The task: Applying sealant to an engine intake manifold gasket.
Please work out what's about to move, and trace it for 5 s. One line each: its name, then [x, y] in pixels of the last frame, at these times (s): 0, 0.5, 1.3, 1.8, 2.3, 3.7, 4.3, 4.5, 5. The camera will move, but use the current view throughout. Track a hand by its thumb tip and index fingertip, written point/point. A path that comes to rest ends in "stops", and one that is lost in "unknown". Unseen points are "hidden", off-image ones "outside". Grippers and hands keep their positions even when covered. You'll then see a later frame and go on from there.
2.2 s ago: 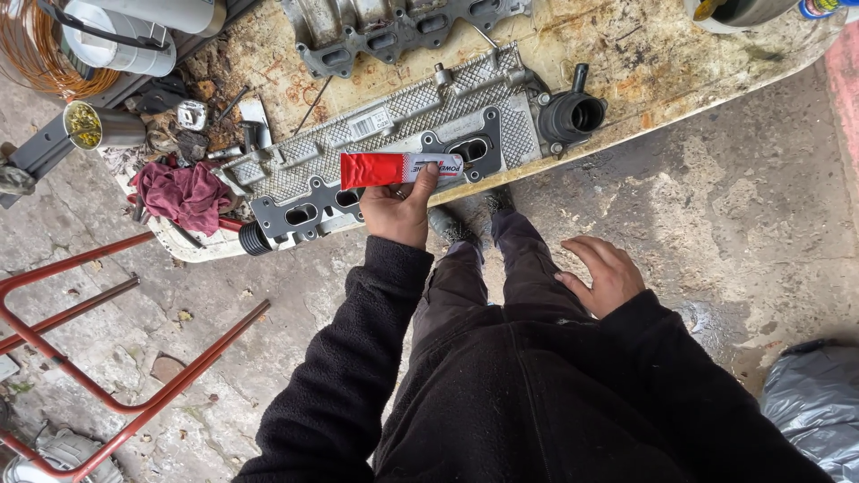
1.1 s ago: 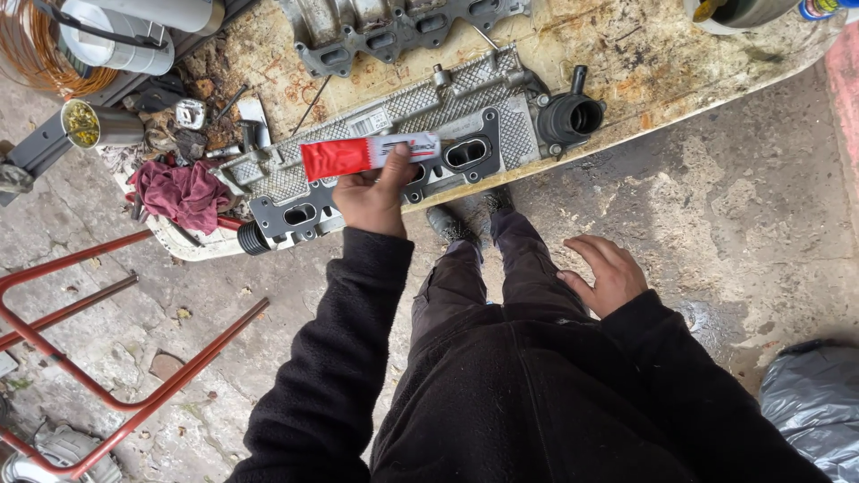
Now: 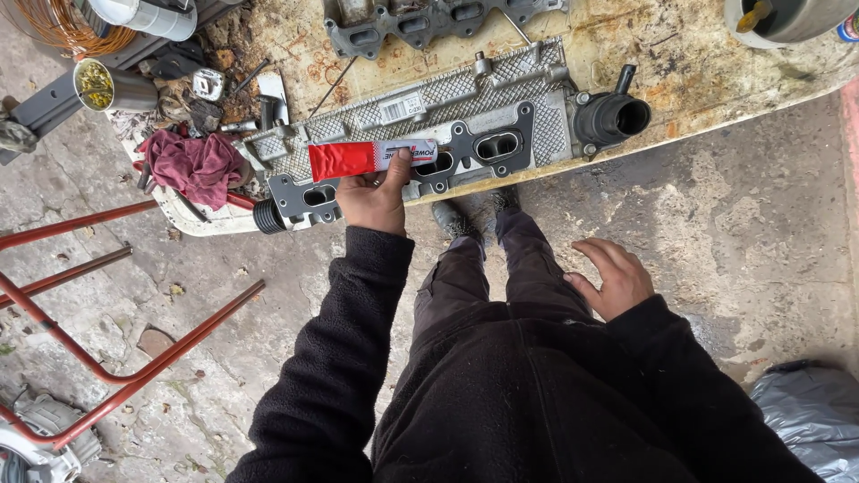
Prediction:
red and white sealant tube: [373, 157] [382, 156] [378, 152] [363, 156] [352, 164] [352, 184] [364, 187] [370, 186] [381, 179]
left hand: [403, 153]/[394, 152] [413, 154]/[402, 152] [408, 150]/[397, 148] [395, 153]/[384, 150] [383, 160]/[373, 159] [383, 178]/[375, 177] [395, 183]/[386, 178] [401, 183]/[389, 178] [411, 178]/[399, 175]

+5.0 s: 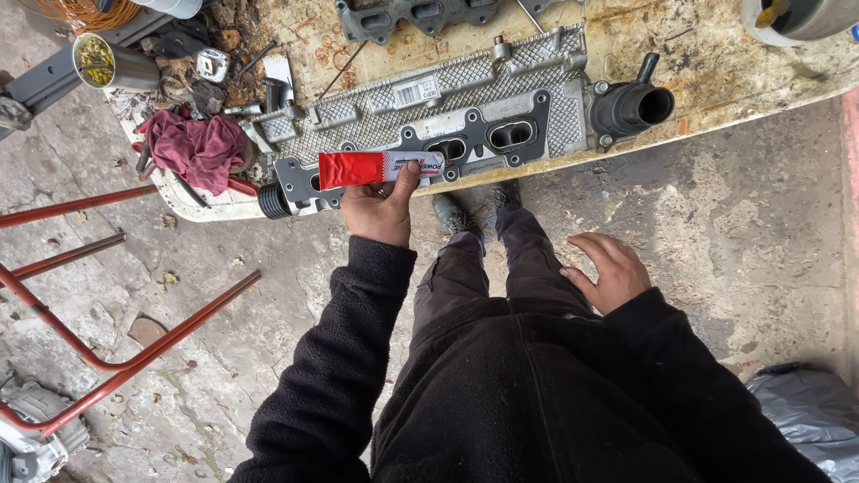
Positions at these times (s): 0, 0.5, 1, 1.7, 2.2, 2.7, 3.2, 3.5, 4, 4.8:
red and white sealant tube: [381, 168] [391, 157] [386, 141] [325, 178] [339, 164] [340, 163] [345, 163] [344, 164] [347, 164] [337, 168]
left hand: [412, 167]/[399, 164] [422, 157]/[406, 150] [417, 142]/[404, 137] [353, 170]/[346, 169] [368, 157]/[361, 155] [370, 158]/[363, 155] [374, 159]/[364, 157] [375, 159]/[368, 159] [375, 160]/[365, 155] [366, 162]/[359, 161]

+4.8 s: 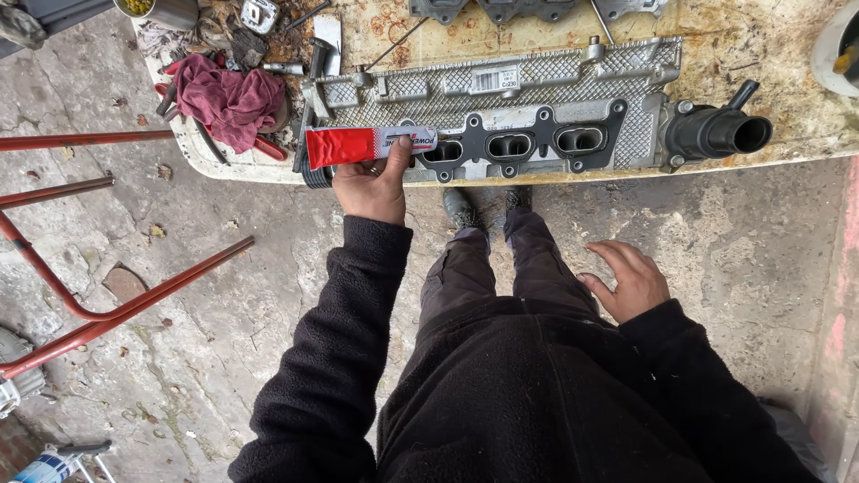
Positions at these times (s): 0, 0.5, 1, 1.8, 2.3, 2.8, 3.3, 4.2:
red and white sealant tube: [372, 144] [358, 151] [349, 156] [350, 168] [354, 174] [362, 174] [374, 168] [389, 148]
left hand: [403, 142]/[395, 139] [391, 145]/[385, 144] [382, 150]/[375, 149] [381, 162]/[375, 158] [385, 169]/[377, 165] [393, 170]/[384, 165] [405, 166]/[394, 161] [422, 148]/[409, 141]

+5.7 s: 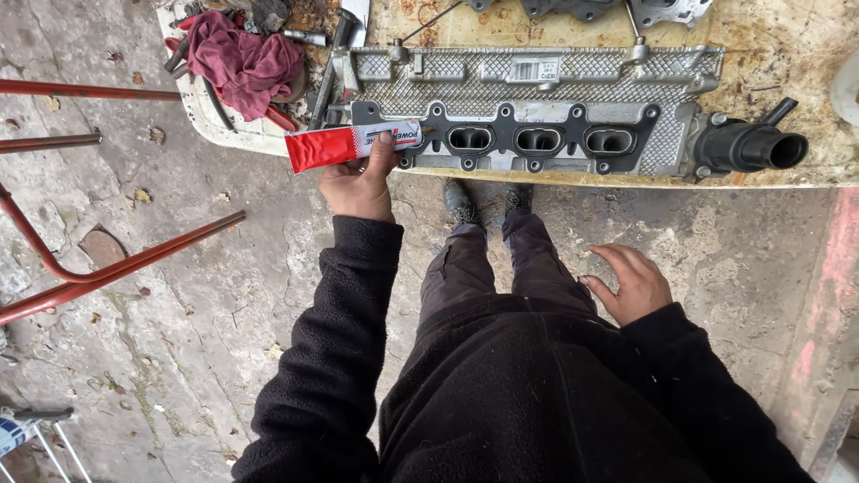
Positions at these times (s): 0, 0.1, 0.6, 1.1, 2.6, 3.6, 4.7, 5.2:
red and white sealant tube: [353, 144] [347, 146] [350, 147] [351, 145] [334, 149] [319, 160] [333, 175] [346, 171]
left hand: [385, 137]/[377, 133] [379, 139]/[372, 134] [380, 142]/[373, 138] [381, 139]/[376, 136] [367, 143]/[358, 141] [349, 150]/[342, 148] [364, 166]/[358, 165] [377, 166]/[370, 163]

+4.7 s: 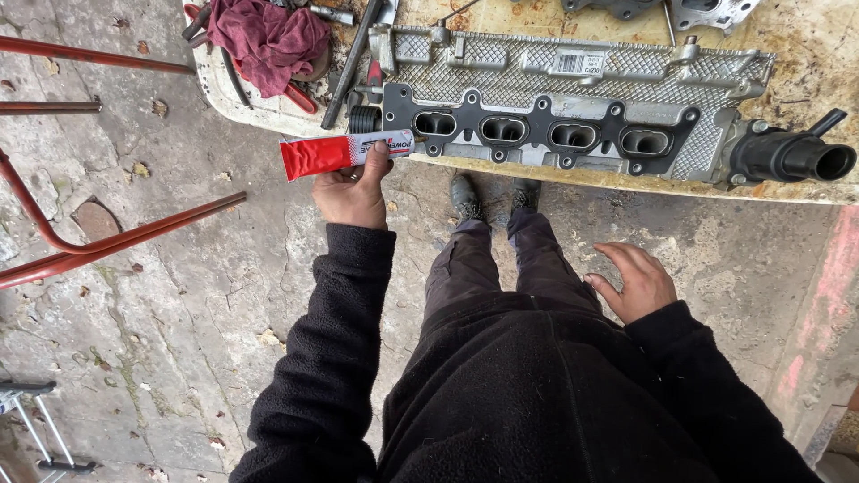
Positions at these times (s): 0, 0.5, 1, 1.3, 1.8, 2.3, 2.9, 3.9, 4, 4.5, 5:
red and white sealant tube: [348, 152] [361, 148] [370, 139] [373, 132] [369, 120] [364, 119] [375, 123] [494, 241] [493, 243] [524, 217] [526, 241]
small white tube cap: hidden hidden hidden hidden hidden hidden hidden hidden hidden [661, 234] [670, 295]
left hand: [380, 145]/[373, 143] [394, 145]/[386, 142] [403, 137]/[395, 135] [405, 130]/[397, 127] [403, 118]/[395, 114] [399, 116]/[389, 112] [407, 120]/[400, 115] [490, 244]/[505, 233] [489, 248]/[504, 234] [533, 224]/[546, 214] [557, 259]/[561, 243]
right hand: [589, 278]/[599, 246] [587, 277]/[599, 244] [588, 278]/[600, 246] [589, 278]/[601, 245] [589, 278]/[602, 245] [589, 278]/[602, 245] [591, 276]/[603, 243] [661, 166]/[673, 161] [663, 171]/[674, 163] [666, 248]/[668, 229] [671, 308]/[680, 285]

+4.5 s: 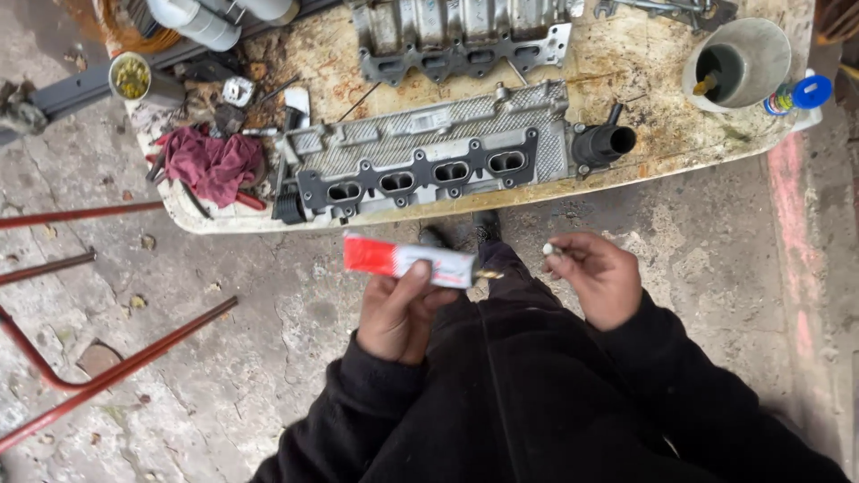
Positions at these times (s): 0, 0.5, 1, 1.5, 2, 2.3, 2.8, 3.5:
red and white sealant tube: [408, 262] [402, 281] [360, 324] [335, 355] [311, 343] [316, 342] [313, 329] [262, 285]
small white tube cap: [549, 250] [524, 298] [472, 337] [430, 380] [408, 334] [402, 329] [392, 321] hidden
left hand: [413, 266]/[429, 255] [425, 290]/[433, 276] [390, 341]/[394, 323] [361, 370]/[364, 352] [338, 346]/[338, 331] [347, 347]/[345, 328] [347, 336]/[344, 321] [296, 305]/[299, 282]
right hand: [556, 260]/[554, 244] [529, 309]/[527, 288] [470, 337]/[478, 327] [411, 399]/[438, 360] [402, 336]/[431, 333] [414, 306]/[441, 328] [376, 323]/[403, 320] [371, 292]/[371, 325]

